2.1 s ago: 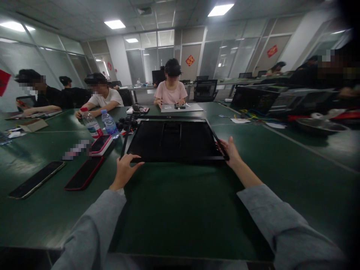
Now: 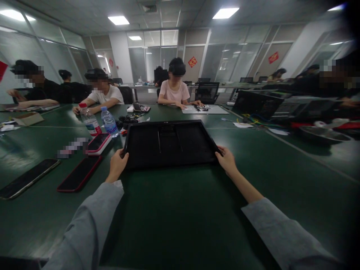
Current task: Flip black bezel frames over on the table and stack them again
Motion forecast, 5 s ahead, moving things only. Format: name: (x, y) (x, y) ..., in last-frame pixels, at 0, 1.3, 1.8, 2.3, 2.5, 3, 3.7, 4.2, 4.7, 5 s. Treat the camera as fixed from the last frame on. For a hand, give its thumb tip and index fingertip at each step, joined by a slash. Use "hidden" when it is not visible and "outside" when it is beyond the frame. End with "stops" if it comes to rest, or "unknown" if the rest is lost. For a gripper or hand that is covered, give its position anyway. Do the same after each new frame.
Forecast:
black hollow monitor bezel frame: (170, 143) (170, 144) (171, 144) (171, 145) (165, 145) (163, 146) (163, 145) stops
left hand: (127, 153)/(124, 149) (127, 154)/(125, 150) (127, 154)/(125, 150) (128, 154)/(125, 152) (123, 152)/(120, 154) (121, 151)/(119, 155) (122, 150)/(118, 153) stops
right hand: (215, 152)/(216, 147) (216, 151)/(216, 146) (216, 151)/(217, 146) (217, 153)/(216, 147) (211, 153)/(211, 147) (209, 152)/(209, 146) (209, 150)/(208, 145) stops

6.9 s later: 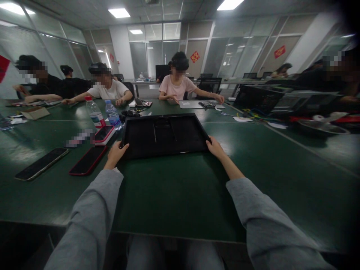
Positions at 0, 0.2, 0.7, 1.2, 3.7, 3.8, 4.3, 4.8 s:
black hollow monitor bezel frame: (165, 135) (165, 135) (166, 135) (164, 136) (179, 129) (177, 132) (166, 122) (167, 137)
black monitor back cover: (165, 136) (165, 136) (165, 136) (164, 137) (286, 141) stops
left hand: (128, 144)/(123, 142) (126, 143)/(123, 142) (121, 142)/(121, 142) (122, 142)/(120, 140) unknown
right hand: (207, 141)/(206, 136) (207, 141)/(206, 136) (208, 146)/(208, 141) (203, 141)/(203, 135) (235, 140)/(245, 129) (231, 140)/(239, 130) (208, 141)/(209, 136) (209, 143)/(208, 139)

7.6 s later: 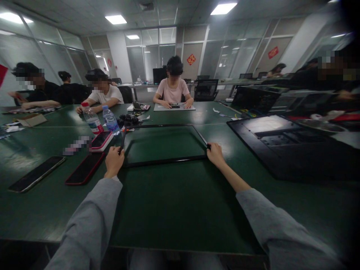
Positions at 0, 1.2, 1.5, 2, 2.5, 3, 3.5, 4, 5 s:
black hollow monitor bezel frame: (164, 144) (164, 146) (165, 144) (167, 136) (163, 118) (164, 125) (164, 137) (162, 139) (167, 139)
black monitor back cover: (285, 143) (285, 143) hidden hidden hidden (161, 142) stops
left hand: (123, 150)/(121, 147) (140, 167)/(138, 162) (140, 165)/(137, 163) (139, 160)/(136, 158) (133, 154)/(131, 152) (132, 155)/(128, 152) (135, 162)/(132, 157) (127, 159)/(126, 157) (125, 153)/(120, 148)
right hand: (208, 149)/(206, 144) (281, 159)/(315, 158) unknown

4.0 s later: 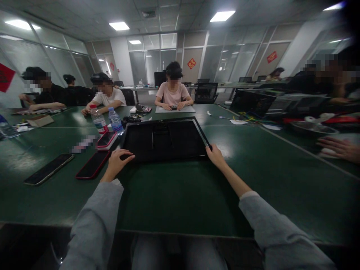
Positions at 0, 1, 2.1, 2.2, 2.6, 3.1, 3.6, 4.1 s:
left hand: (133, 156)/(131, 154) (129, 152)/(124, 146) stops

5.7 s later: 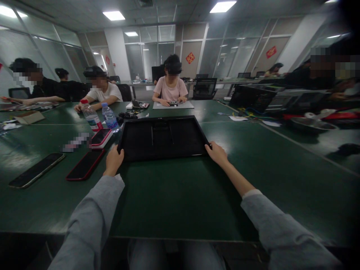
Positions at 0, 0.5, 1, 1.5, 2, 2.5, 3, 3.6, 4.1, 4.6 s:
left hand: (122, 149)/(119, 145) (123, 149)/(119, 145) (125, 146)/(121, 140) (140, 151)/(139, 142) (127, 145)/(124, 139) (126, 146)/(120, 141) stops
right hand: (206, 145)/(208, 145) (206, 145)/(208, 145) (208, 142)/(208, 138) (196, 146)/(197, 138) (204, 144)/(206, 136) stops

